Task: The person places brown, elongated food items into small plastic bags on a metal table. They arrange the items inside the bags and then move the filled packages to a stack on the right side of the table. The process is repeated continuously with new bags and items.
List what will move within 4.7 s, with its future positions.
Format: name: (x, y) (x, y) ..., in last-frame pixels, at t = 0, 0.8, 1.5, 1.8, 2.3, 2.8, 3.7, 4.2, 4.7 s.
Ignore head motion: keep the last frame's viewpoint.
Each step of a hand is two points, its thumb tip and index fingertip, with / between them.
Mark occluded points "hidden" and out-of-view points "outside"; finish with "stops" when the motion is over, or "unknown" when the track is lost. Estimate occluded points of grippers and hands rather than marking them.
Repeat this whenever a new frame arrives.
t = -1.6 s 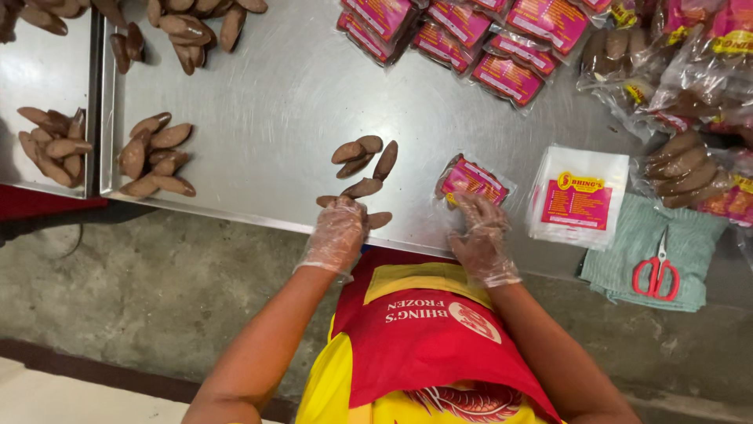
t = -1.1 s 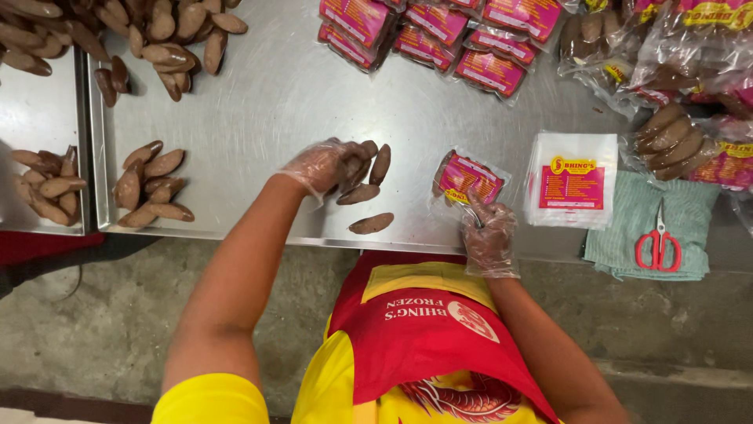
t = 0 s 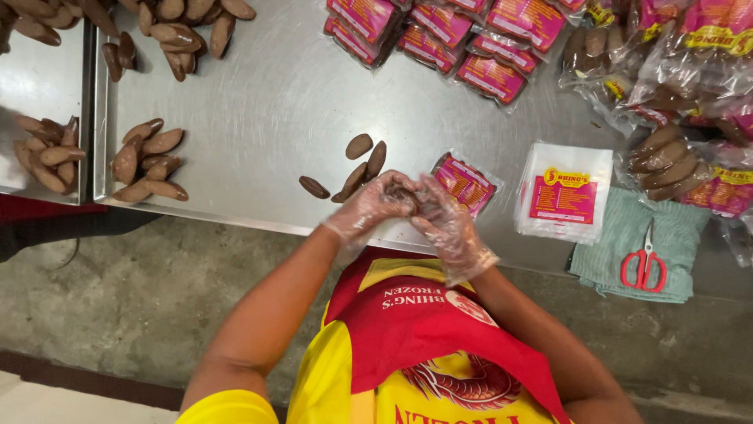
brown sausage slice: (401, 194) (410, 200) (411, 223) (401, 238) hidden hidden hidden hidden hidden
short oval sausage slice: (359, 146) (359, 146) (359, 146) (359, 146) (359, 146) (359, 146) (359, 146) (363, 133) (398, 225)
left hand: (410, 203)/(414, 190) (404, 200)/(411, 194) (404, 225)/(407, 214) (403, 241)/(406, 242) (446, 219)/(436, 212) (449, 211)/(443, 202) (363, 229)/(359, 220) (360, 174)/(367, 130) (397, 221)/(382, 224)
right hand: (413, 221)/(423, 180) (409, 213)/(403, 191) (415, 239)/(414, 201) (442, 231)/(460, 193) (453, 207)/(457, 188) (461, 212)/(456, 189) (448, 211)/(451, 181) (446, 204)/(443, 184) (438, 202)/(439, 193)

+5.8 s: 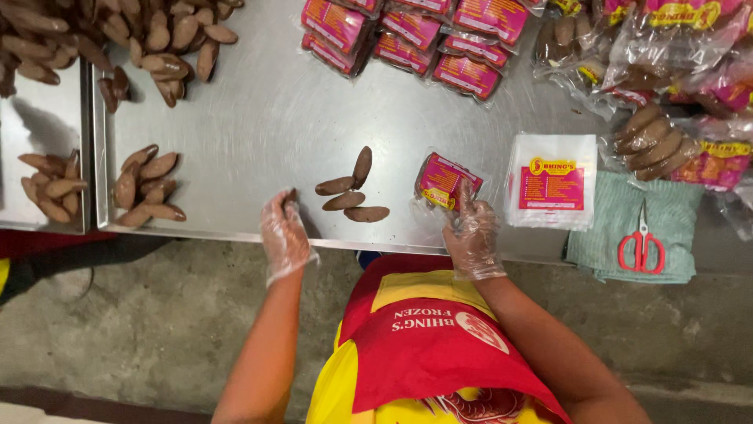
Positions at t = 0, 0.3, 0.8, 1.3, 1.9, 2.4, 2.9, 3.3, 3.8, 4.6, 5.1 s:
small dark sausage slice: (289, 199) (395, 232) hidden hidden hidden hidden hidden hidden hidden hidden hidden
brown sausage slice: (367, 213) (367, 213) (367, 213) (365, 226) (423, 221) hidden hidden hidden hidden hidden hidden
long dark sausage slice: (361, 167) (361, 167) (361, 167) (361, 167) (361, 167) (361, 167) (381, 180) (401, 182) (422, 210) hidden hidden
brown sausage slice: (335, 185) (335, 185) (335, 185) (335, 185) (335, 185) (335, 185) (335, 185) (335, 185) (335, 185) (353, 198) (371, 197)
left hand: (289, 206)/(289, 194) (394, 237)/(392, 223) (443, 204)/(443, 207) (359, 227)/(362, 216) (442, 222)/(448, 217) (449, 216)/(449, 229) (396, 180)/(370, 192) (408, 190)/(394, 186) (422, 227)/(422, 208) (363, 188)/(368, 185) (366, 207)/(371, 204)
right hand: (448, 219)/(465, 179) (455, 217)/(458, 192) (451, 219)/(446, 200) (453, 219)/(459, 186) (452, 221)/(448, 201) (457, 224)/(453, 209) (450, 228)/(463, 197) (439, 205)/(434, 185) (425, 213)/(421, 191) (441, 216)/(441, 179) (451, 215)/(446, 193)

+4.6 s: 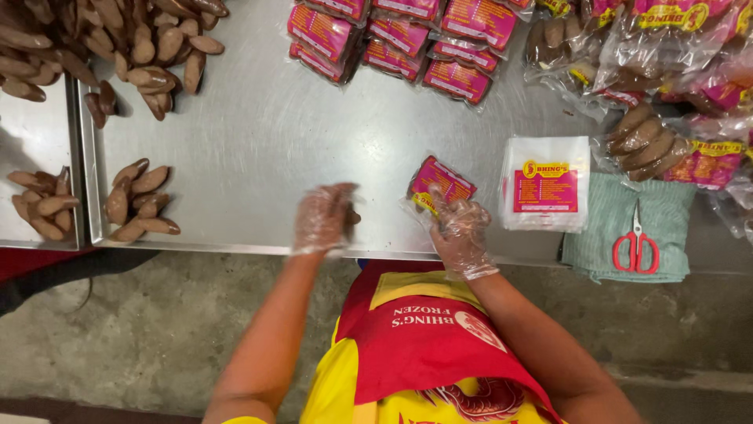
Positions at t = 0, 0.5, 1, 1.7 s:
brown sausage slice: (347, 208) (366, 208) hidden hidden
left hand: (356, 199)/(361, 196) (360, 218)/(364, 215) (434, 208)/(437, 218) (346, 225)/(349, 219)
right hand: (434, 224)/(432, 188) (443, 223)/(438, 202) (436, 227)/(431, 211) (447, 234)/(444, 199)

